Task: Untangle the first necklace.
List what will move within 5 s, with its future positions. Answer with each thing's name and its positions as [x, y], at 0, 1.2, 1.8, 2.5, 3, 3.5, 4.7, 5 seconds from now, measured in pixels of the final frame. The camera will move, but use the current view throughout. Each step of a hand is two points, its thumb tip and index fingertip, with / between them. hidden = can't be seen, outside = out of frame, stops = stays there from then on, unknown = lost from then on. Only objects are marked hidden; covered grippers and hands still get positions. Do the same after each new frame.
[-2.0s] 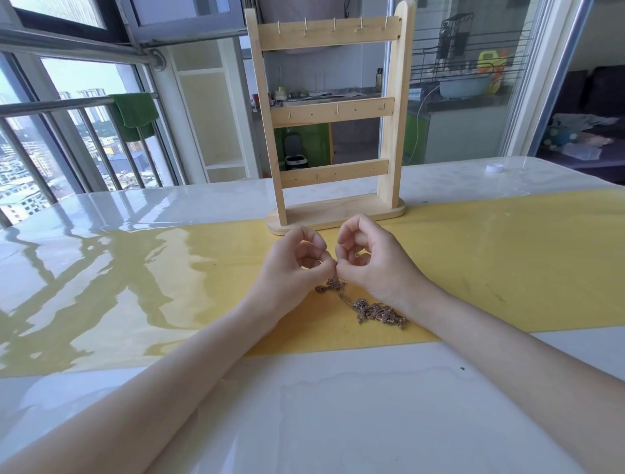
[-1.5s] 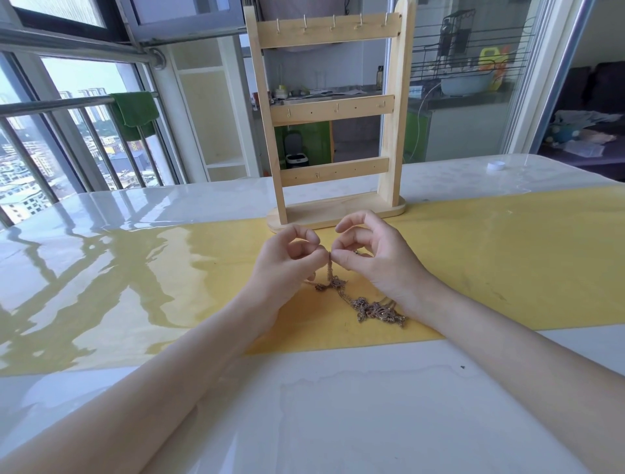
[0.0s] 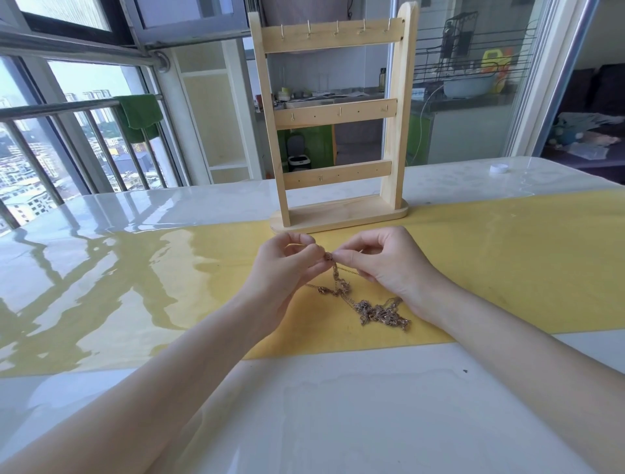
thin gold chain necklace with pendant: [337, 274] [334, 279] [348, 262] [347, 263] [351, 259] [344, 255] [341, 254] [331, 254]
left hand: [326, 250]/[318, 243] [331, 254]/[329, 249] [336, 254]/[338, 258] [337, 260]/[339, 256] [348, 246]/[347, 261] [333, 242]/[335, 244] [327, 247]/[322, 248] [324, 238]/[318, 235]
right hand: [330, 252]/[331, 256] [329, 264]/[338, 271] [350, 238]/[358, 240] [340, 251]/[345, 250] [338, 233]/[345, 233] [336, 243]/[338, 243] [350, 233]/[351, 235] [326, 249]/[326, 252]

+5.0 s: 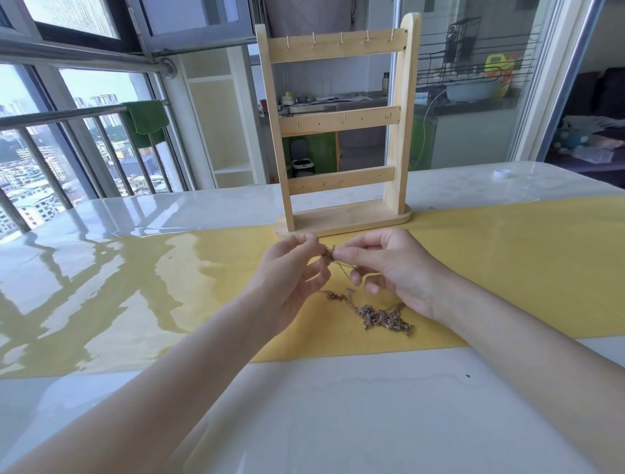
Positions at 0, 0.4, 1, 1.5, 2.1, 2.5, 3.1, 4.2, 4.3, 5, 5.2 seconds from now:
thin gold chain necklace with pendant: [335, 260] [348, 265] [342, 265] [346, 258] [352, 258] [345, 259] [352, 268] [337, 259] [349, 257] [351, 260] [338, 257]
left hand: [329, 244]/[322, 242] [339, 253]/[338, 252] [334, 255]/[337, 258] [340, 252]/[338, 253] [348, 255]/[347, 254] [335, 253]/[343, 261] [348, 268]/[350, 269] [338, 239]/[338, 248] [343, 244]/[341, 248] [339, 246]/[342, 249] [337, 245]/[346, 246]
right hand: [330, 255]/[330, 258] [339, 260]/[341, 257] [338, 256]/[342, 255] [346, 257]/[347, 247] [350, 250]/[360, 230] [348, 248]/[353, 230] [340, 241]/[346, 228] [349, 247]/[350, 248] [352, 242]/[354, 245] [352, 229]/[357, 230] [333, 248]/[329, 248]

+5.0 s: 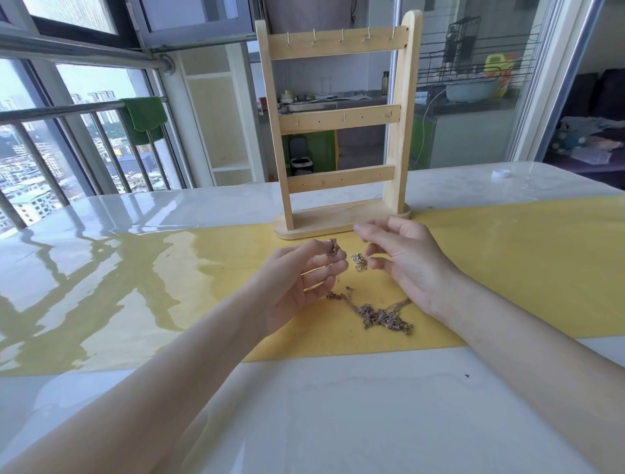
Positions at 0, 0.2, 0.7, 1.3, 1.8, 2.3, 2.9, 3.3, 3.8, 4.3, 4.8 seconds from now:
thin gold chain necklace with pendant: [351, 259] [337, 255] [344, 253] [352, 258] [342, 261] [337, 261] [351, 264] [349, 258] [354, 268] [352, 274] [352, 273]
left hand: [338, 245]/[341, 247] [336, 244]/[346, 245] [327, 244]/[333, 246] [344, 250]/[339, 256] [341, 254]/[340, 260] [332, 241]/[326, 243] [343, 256]/[346, 263] [323, 236]/[323, 238] [346, 256]/[349, 259] [344, 262]/[344, 271] [345, 261]/[338, 249]
right hand: [352, 227]/[357, 229] [333, 246]/[329, 246] [342, 248]/[338, 244] [340, 242]/[340, 253] [343, 252]/[342, 241] [336, 254]/[331, 257] [351, 250]/[364, 252] [346, 256]/[365, 249] [344, 259]/[347, 245] [339, 260]/[336, 246] [338, 258]/[341, 238]

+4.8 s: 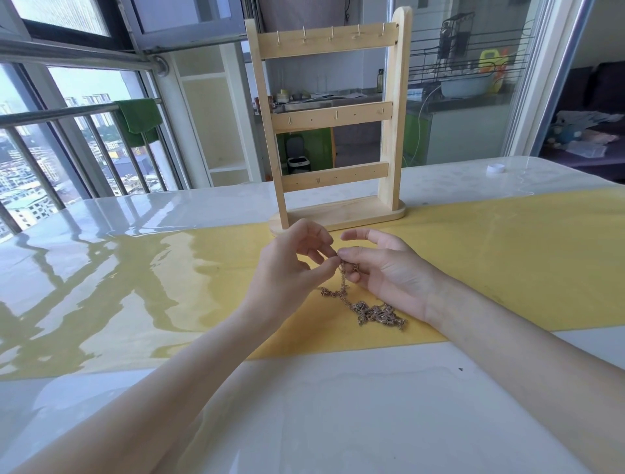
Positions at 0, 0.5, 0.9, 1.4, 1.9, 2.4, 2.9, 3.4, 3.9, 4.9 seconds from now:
thin gold chain necklace with pendant: [346, 270] [344, 268] [343, 270] [330, 273] [335, 278] [339, 278] [352, 267] [342, 268] [337, 262] [340, 259]
left hand: [339, 258]/[332, 246] [339, 258]/[330, 245] [337, 256]/[335, 245] [327, 254]/[322, 242] [333, 261]/[333, 255] [323, 256]/[337, 264] [345, 270]/[349, 263] [343, 260]/[340, 267] [331, 247]/[330, 251] [338, 252]/[340, 258]
right hand: [332, 255]/[334, 236] [333, 254]/[334, 236] [335, 247]/[336, 239] [325, 253]/[330, 255] [330, 261]/[330, 269] [337, 252]/[342, 260] [346, 245]/[352, 240] [342, 248]/[341, 243] [352, 242]/[342, 235] [349, 237]/[352, 247]

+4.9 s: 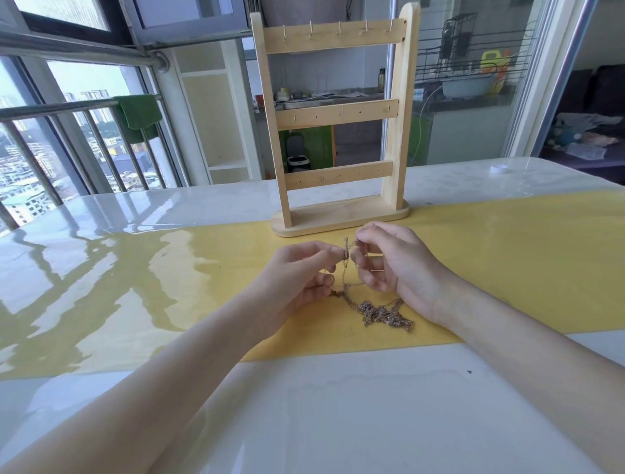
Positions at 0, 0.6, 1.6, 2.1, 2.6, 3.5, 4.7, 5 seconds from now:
thin gold chain necklace with pendant: [346, 258] [337, 256] [332, 255] [333, 252] [336, 259] [342, 269] [352, 271] [360, 269]
left hand: [344, 251]/[347, 258] [331, 249]/[335, 258] [321, 241]/[327, 246] [328, 237]/[325, 234] [333, 249]/[330, 241] [339, 252]/[343, 266] [349, 260]/[350, 271] [342, 255]/[343, 264]
right hand: [355, 236]/[359, 247] [335, 249]/[337, 254] [344, 248]/[347, 239] [346, 254]/[339, 251] [334, 251]/[332, 254] [337, 250]/[339, 255] [347, 251]/[354, 255] [350, 245]/[357, 241]

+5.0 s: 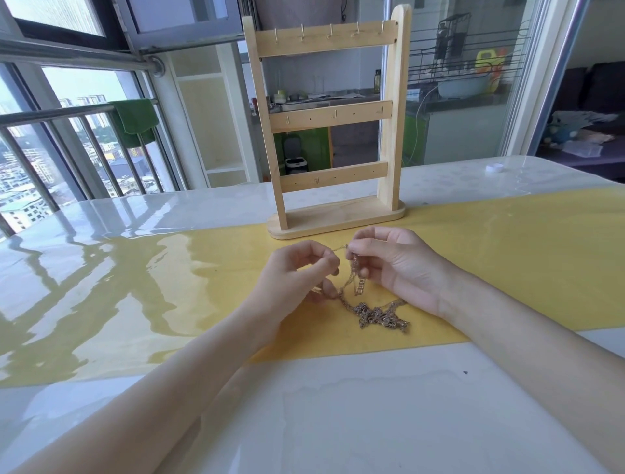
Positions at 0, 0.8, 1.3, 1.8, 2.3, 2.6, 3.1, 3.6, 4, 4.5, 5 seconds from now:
thin gold chain necklace with pendant: [354, 271] [336, 280] [336, 271] [341, 271] [349, 274] [345, 274] [345, 267] [335, 276] [341, 277] [338, 269] [329, 277]
left hand: [336, 257]/[337, 266] [332, 270]/[327, 257] [328, 263]/[334, 258] [336, 273]/[342, 277] [344, 261]/[343, 271] [335, 251]/[335, 259] [329, 241]/[330, 244] [328, 245]/[328, 252] [333, 261]/[333, 260] [328, 255]/[327, 255] [319, 240]/[320, 244]
right hand: [344, 247]/[351, 243] [331, 270]/[331, 240] [340, 269]/[335, 252] [338, 248]/[338, 241] [339, 244]/[339, 239] [337, 246]/[339, 235] [336, 248]/[334, 235] [333, 258]/[325, 255] [336, 251]/[337, 256] [334, 249]/[338, 256] [337, 261]/[340, 267]

